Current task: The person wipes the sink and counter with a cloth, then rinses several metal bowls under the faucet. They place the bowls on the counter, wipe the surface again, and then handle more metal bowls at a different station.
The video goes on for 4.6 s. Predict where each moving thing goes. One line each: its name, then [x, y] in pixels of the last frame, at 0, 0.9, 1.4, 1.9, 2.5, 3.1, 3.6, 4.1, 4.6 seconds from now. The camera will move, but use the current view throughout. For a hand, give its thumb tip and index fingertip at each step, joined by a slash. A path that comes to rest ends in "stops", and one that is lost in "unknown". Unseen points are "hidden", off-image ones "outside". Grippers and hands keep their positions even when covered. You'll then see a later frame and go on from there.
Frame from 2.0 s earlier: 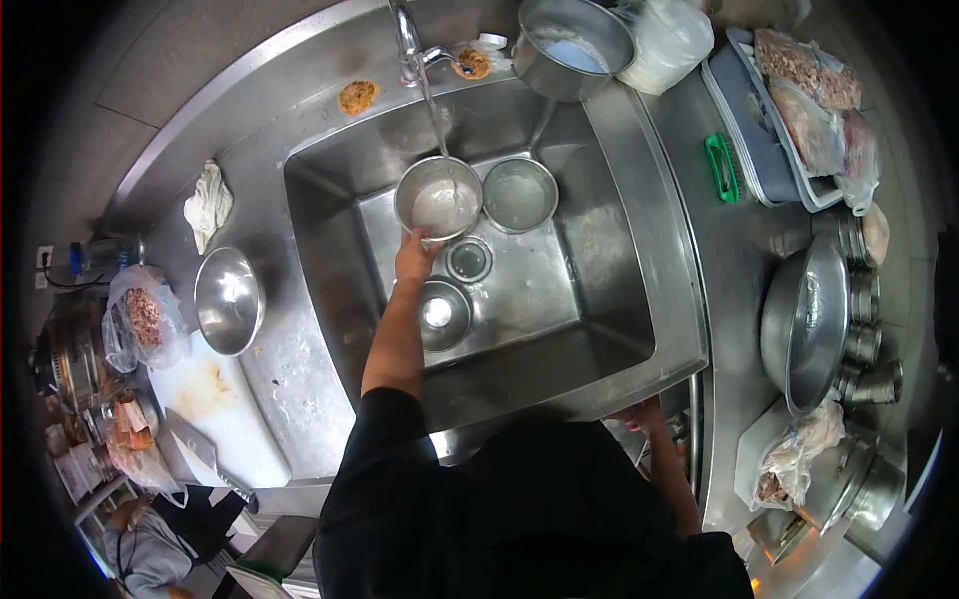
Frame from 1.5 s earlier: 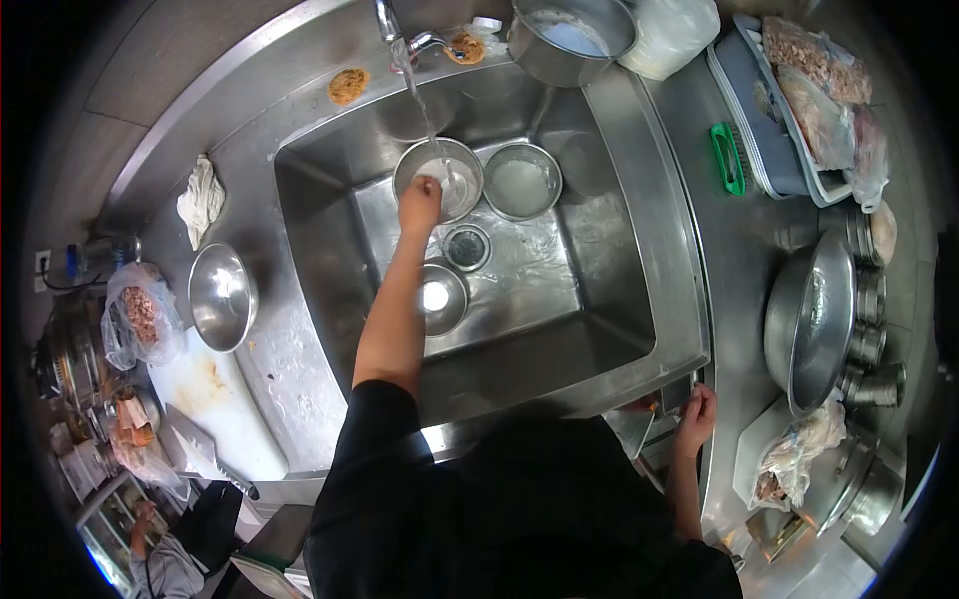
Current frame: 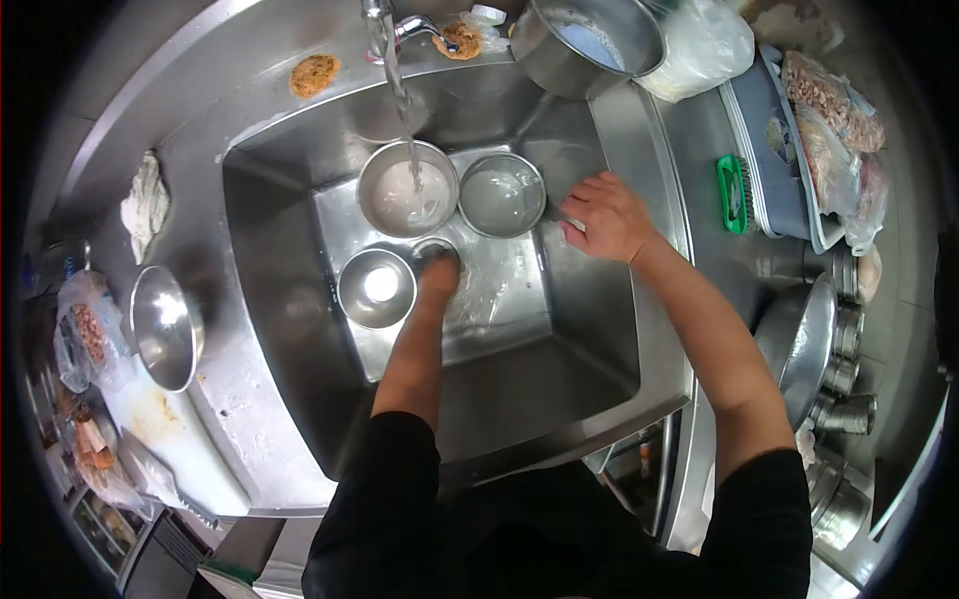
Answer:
left hand: [451, 260]/[449, 257] [444, 263]/[439, 257] [442, 264]/[439, 263] [440, 263]/[438, 260] [441, 260]/[440, 259] [444, 263]/[442, 262] [446, 266]/[441, 264] [396, 320]/[394, 317] [330, 577]/[330, 577]
right hand: [570, 222]/[576, 211] [569, 216]/[574, 209] [571, 216]/[578, 210] [570, 215]/[576, 209] [572, 212]/[579, 209] [571, 211]/[575, 207] [572, 211]/[579, 210] [573, 226]/[577, 217] [478, 300]/[472, 294]

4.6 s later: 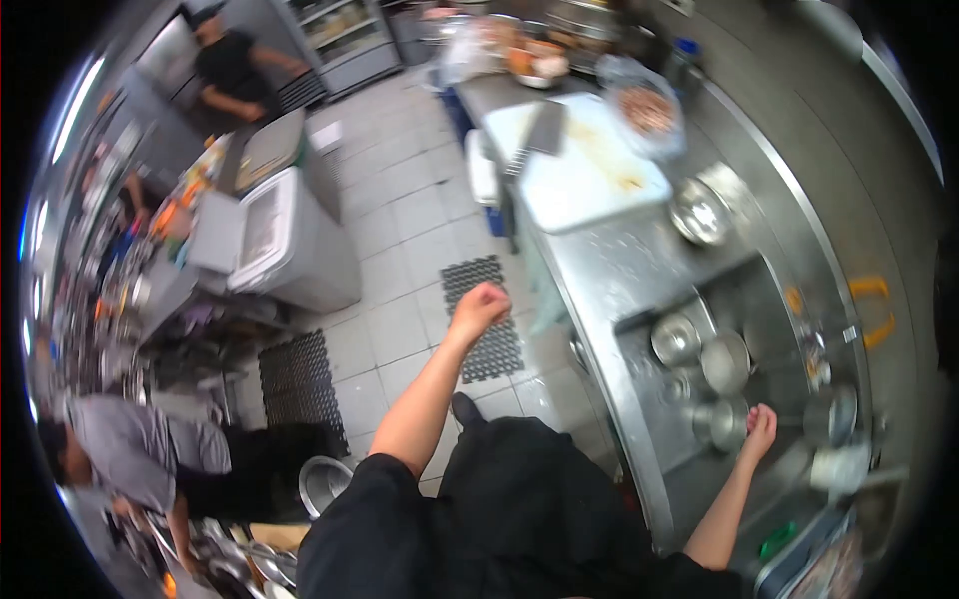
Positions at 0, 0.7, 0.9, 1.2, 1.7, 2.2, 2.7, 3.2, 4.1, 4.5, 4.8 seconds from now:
left hand: [507, 298]/[502, 297] [293, 366]/[290, 368] [278, 339]/[276, 340] [245, 278]/[243, 279] [198, 187]/[198, 188] [280, 185]/[279, 195] [349, 195]/[344, 203] [457, 314]/[445, 312] [691, 379]/[689, 371] [673, 405]/[682, 399] [674, 414]/[681, 396]
right hand: [765, 404]/[760, 403] [482, 324]/[484, 327] [489, 324]/[491, 323] [433, 240]/[438, 245] [403, 220]/[407, 222] [366, 236]/[369, 240] [391, 368]/[391, 373] [420, 454]/[417, 453] [692, 493]/[696, 496] [693, 487]/[698, 488] [689, 486]/[693, 485]

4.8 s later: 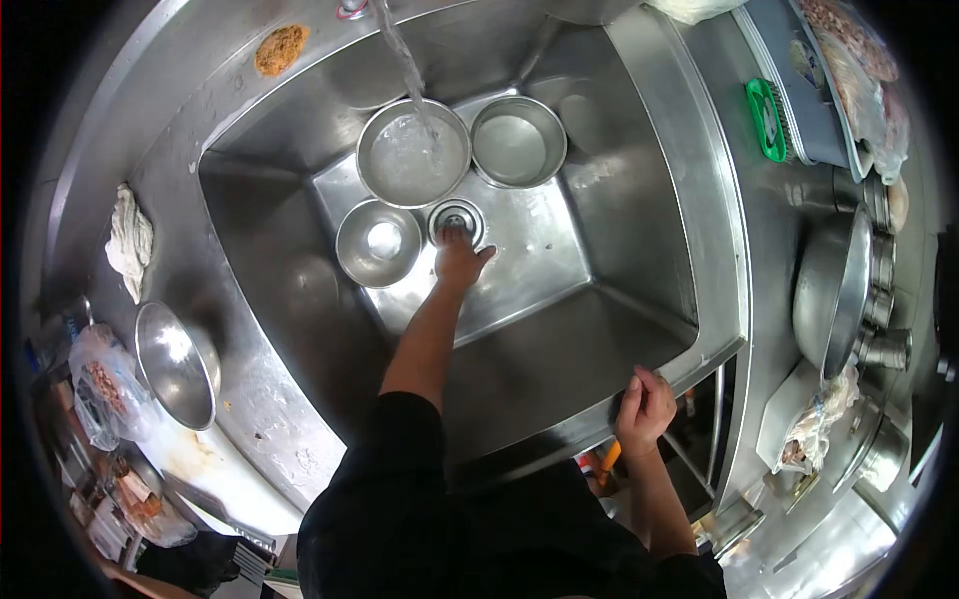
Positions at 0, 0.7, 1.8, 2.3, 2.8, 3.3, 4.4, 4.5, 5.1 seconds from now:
left hand: [493, 242]/[464, 218] [488, 246]/[460, 223] [481, 223]/[465, 220] [462, 236]/[458, 233] [462, 225]/[461, 222] [477, 247]/[481, 243] [465, 220]/[456, 216] stops

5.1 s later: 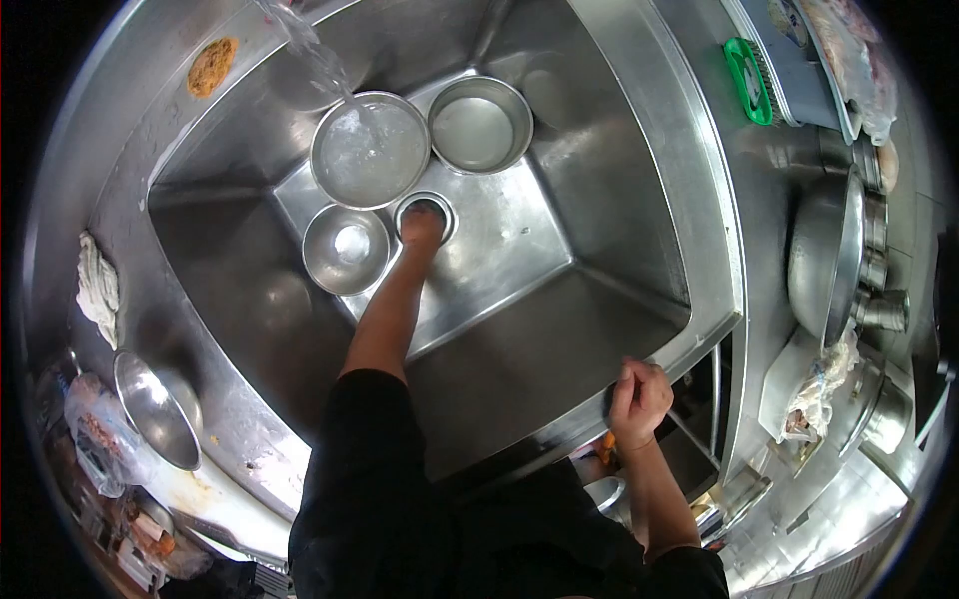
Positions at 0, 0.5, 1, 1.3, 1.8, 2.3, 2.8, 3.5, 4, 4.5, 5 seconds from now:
left hand: [429, 210]/[422, 211] [429, 211]/[424, 210] [397, 210]/[396, 214] [403, 253]/[405, 250] [356, 521]/[356, 514] outside outside outside outside outside outside
right hand: [629, 367]/[630, 362] [629, 366]/[629, 361] [632, 376]/[632, 374] [635, 388]/[638, 383] [618, 410]/[612, 398] [451, 592]/[447, 583] [409, 549]/[409, 542] [339, 536]/[340, 530] [363, 556]/[364, 552] [377, 568]/[380, 563] [489, 508]/[494, 507]

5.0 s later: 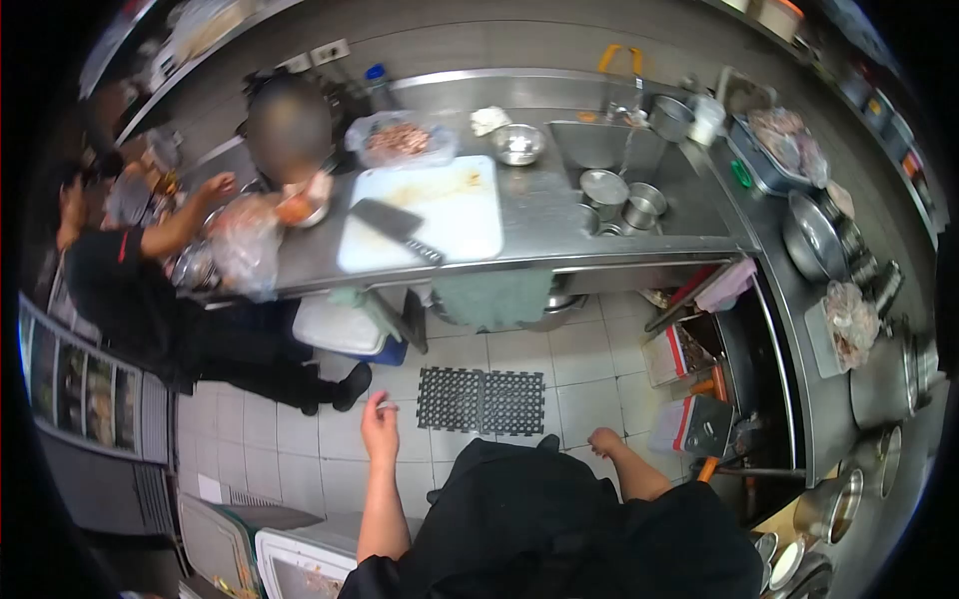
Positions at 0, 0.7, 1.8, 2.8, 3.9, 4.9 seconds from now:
shiny steel mixing bowl: [517, 144] [517, 144] [517, 144] [517, 144] [517, 144] [608, 152]
left hand: [388, 405]/[381, 391] [616, 178]/[617, 174] [654, 112]/[649, 117] [634, 124]/[629, 128] [626, 155]/[626, 151] [601, 140]/[594, 131]
right hand: [587, 438]/[591, 445] [655, 401]/[654, 404] [685, 345]/[684, 350] [712, 321]/[711, 327] [697, 310]/[697, 315] [707, 311]/[708, 316]

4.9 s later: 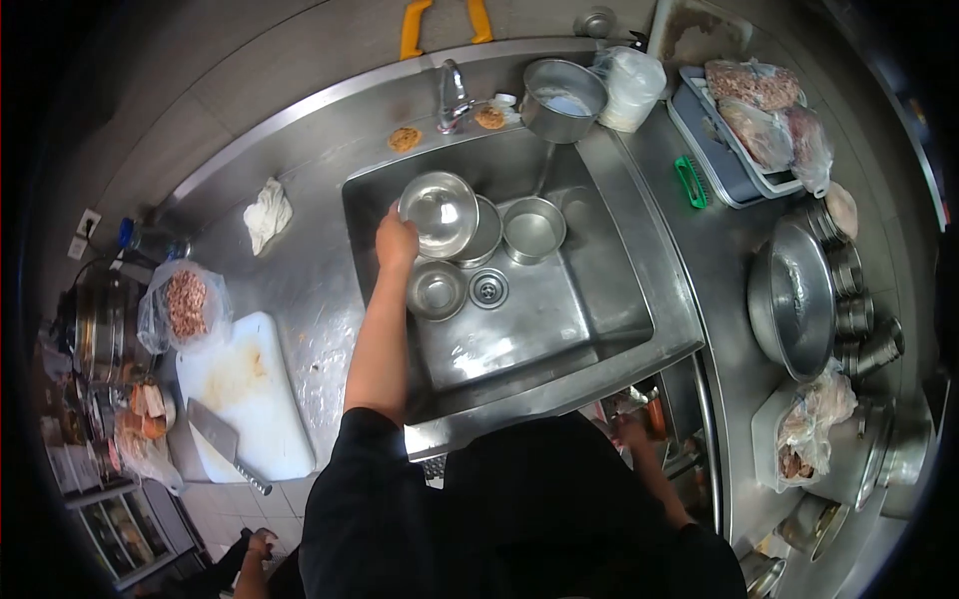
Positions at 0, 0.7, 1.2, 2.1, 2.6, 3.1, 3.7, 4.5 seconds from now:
shiny steel mixing bowl: [437, 214] [465, 228] [483, 186] [472, 213] [389, 370] [304, 569] [272, 566] [140, 490]
left hand: [408, 221]/[398, 198] [447, 234]/[450, 240] [470, 168]/[483, 152] [443, 217]/[463, 189] [373, 408]/[372, 382] [312, 591]/[291, 584] [281, 587]/[283, 581] [145, 517]/[145, 512]
right hand: [613, 416]/[614, 420] [622, 419]/[621, 421] [622, 418]/[620, 424] [609, 406]/[607, 405] [582, 392]/[585, 397] [493, 442]/[497, 430] [308, 542]/[307, 533] [187, 521]/[189, 516]

